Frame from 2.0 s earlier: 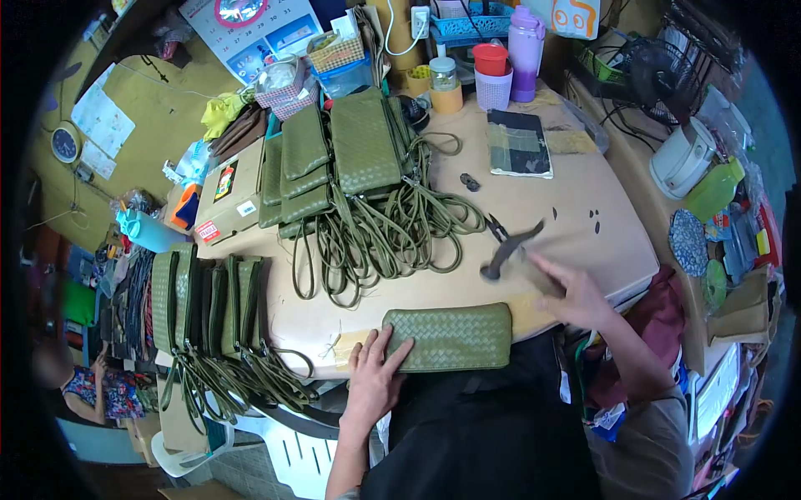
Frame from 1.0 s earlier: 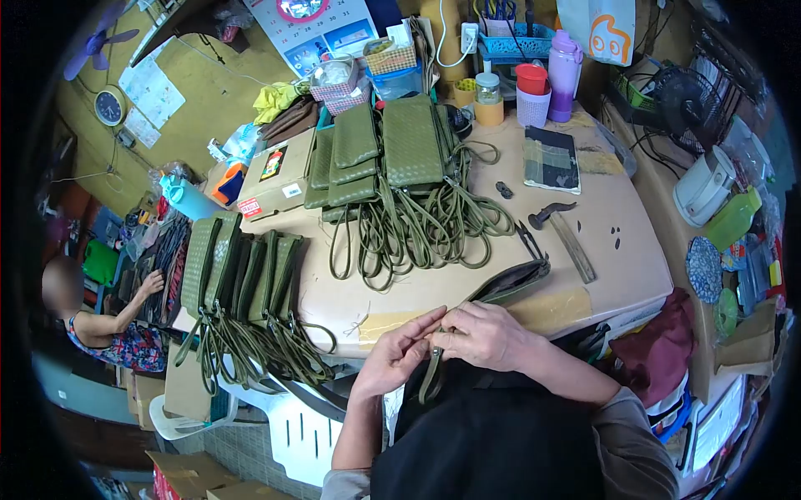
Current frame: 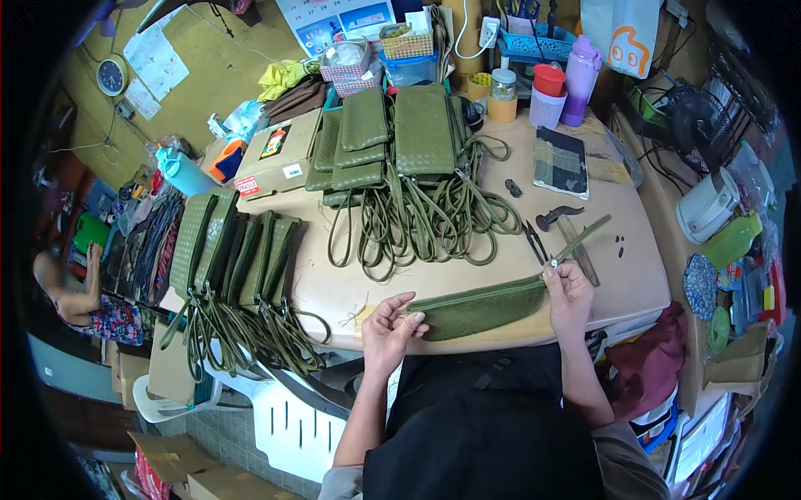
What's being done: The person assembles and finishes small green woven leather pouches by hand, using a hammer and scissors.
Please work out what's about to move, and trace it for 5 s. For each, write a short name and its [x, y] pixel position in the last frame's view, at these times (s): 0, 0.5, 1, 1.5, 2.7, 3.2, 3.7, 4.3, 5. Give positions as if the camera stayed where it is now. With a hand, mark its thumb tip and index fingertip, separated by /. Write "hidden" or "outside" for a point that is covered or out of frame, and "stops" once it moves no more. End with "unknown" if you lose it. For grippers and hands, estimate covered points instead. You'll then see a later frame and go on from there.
green woven leather pouch: [479, 311] [460, 322] [459, 325] [465, 333] [484, 319] [484, 331] [484, 330] [484, 330] [460, 309]
left hand: [419, 314]/[412, 296] [431, 327]/[428, 314] [432, 326]/[426, 309] [434, 325]/[426, 302] [439, 310]/[442, 305] [441, 314]/[444, 306] [444, 314]/[446, 306] [441, 316]/[444, 309] [432, 323]/[430, 312]
right hand: [549, 271]/[550, 276] [473, 316]/[481, 295] [458, 326]/[466, 308] [451, 313]/[462, 319] [437, 313]/[431, 306] [445, 309]/[444, 304] [452, 303]/[450, 300] [466, 301]/[464, 292] [486, 307]/[486, 292]

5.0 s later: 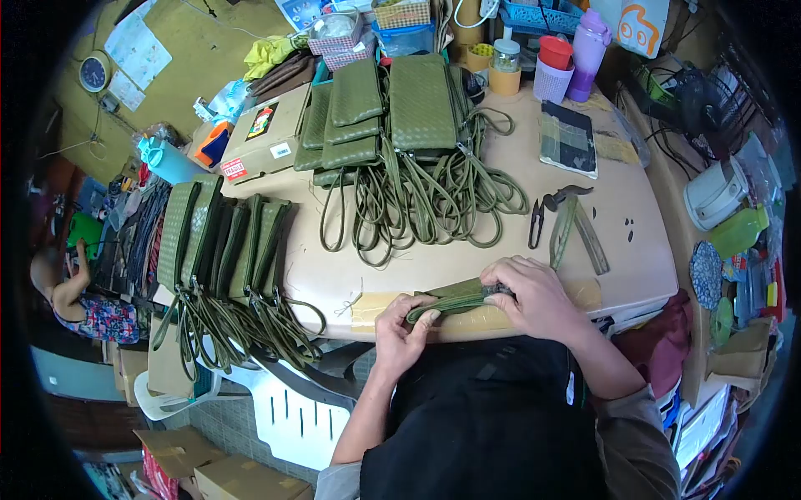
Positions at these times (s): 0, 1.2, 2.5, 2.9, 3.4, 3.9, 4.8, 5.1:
green woven leather pouch: [466, 297] [468, 315] [465, 300] [470, 301] [470, 258] [476, 286] [471, 284] [468, 283]
small dark lump of wax: hidden hidden hidden hidden [629, 268] [502, 336] hidden hidden
left hand: [434, 313]/[432, 301] [436, 327]/[437, 321] [454, 336]/[470, 321] [458, 334]/[469, 319] [454, 298]/[453, 291] [473, 367]/[465, 347] [434, 310]/[423, 298] [435, 310]/[421, 298]
right hand: [494, 297]/[495, 280] [488, 326]/[485, 324] [491, 318]/[489, 311] [511, 330]/[511, 327] [613, 282]/[614, 271] [506, 336]/[500, 327] [466, 305]/[464, 299] [468, 299]/[466, 295]

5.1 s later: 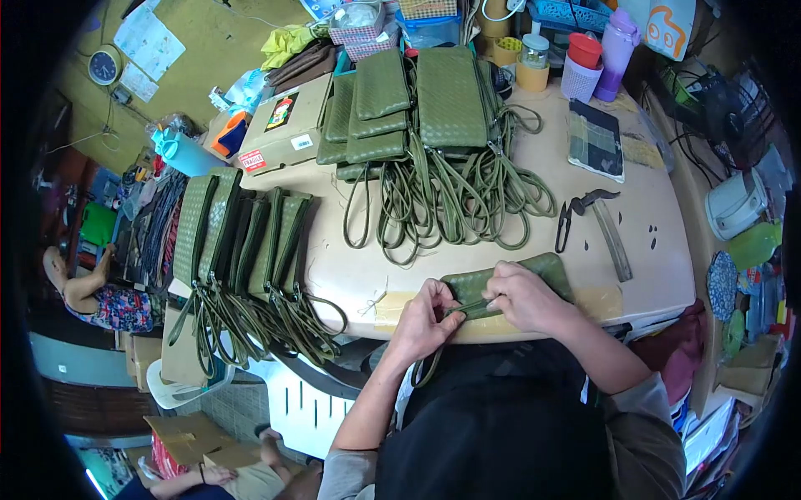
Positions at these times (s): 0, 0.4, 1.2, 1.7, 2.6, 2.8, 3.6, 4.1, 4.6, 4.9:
green woven leather pouch: [494, 286] [500, 287] [500, 290] [490, 287] [493, 281] [494, 280] [489, 284] [496, 283] [492, 238] [482, 256]
small dark lump of wax: hidden hidden hidden hidden hidden hidden hidden [559, 307] [554, 239] [548, 201]
left hand: [461, 313]/[446, 299] [457, 318]/[444, 300] [461, 316]/[461, 310] [469, 308]/[467, 301] [489, 302]/[482, 301] [490, 300]/[482, 299] [450, 327]/[450, 315] [453, 328]/[442, 296] [461, 236]/[446, 238] [462, 247]/[453, 239]
right hand: [494, 303]/[492, 298] [485, 303]/[480, 300] [531, 309]/[532, 302] [528, 307]/[526, 297] [543, 317]/[540, 312] [565, 303]/[565, 297] [560, 283]/[561, 275] [564, 311]/[559, 300] [527, 241]/[528, 223] [496, 240]/[491, 235]

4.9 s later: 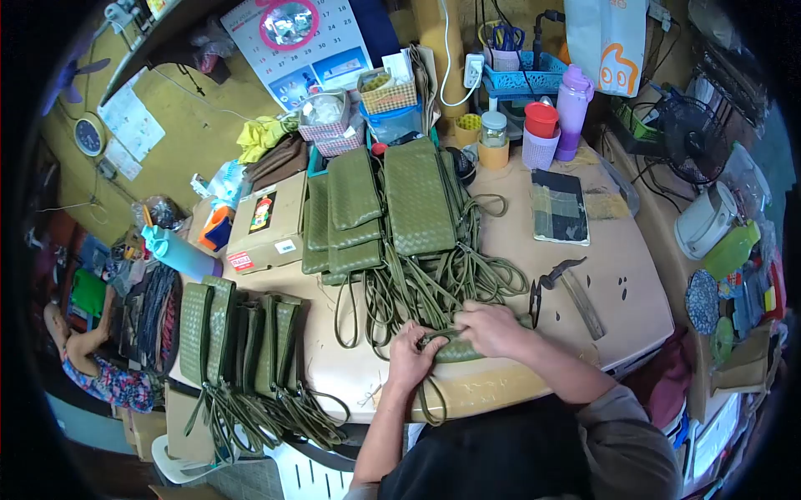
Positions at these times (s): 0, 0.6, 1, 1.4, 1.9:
green woven leather pouch: [461, 346] [486, 362] [493, 367] [481, 356] [489, 365]
small dark lump of wax: [515, 289] [496, 225] [489, 237] [498, 237] [498, 237]
left hand: [442, 340]/[434, 334] [450, 378]/[442, 361] [446, 363]/[436, 350] [429, 353]/[424, 352] [445, 357]/[444, 337]
right hand: [472, 331]/[467, 327] [506, 229]/[494, 213] [496, 244]/[493, 222] [515, 343]/[516, 323] [512, 343]/[518, 336]

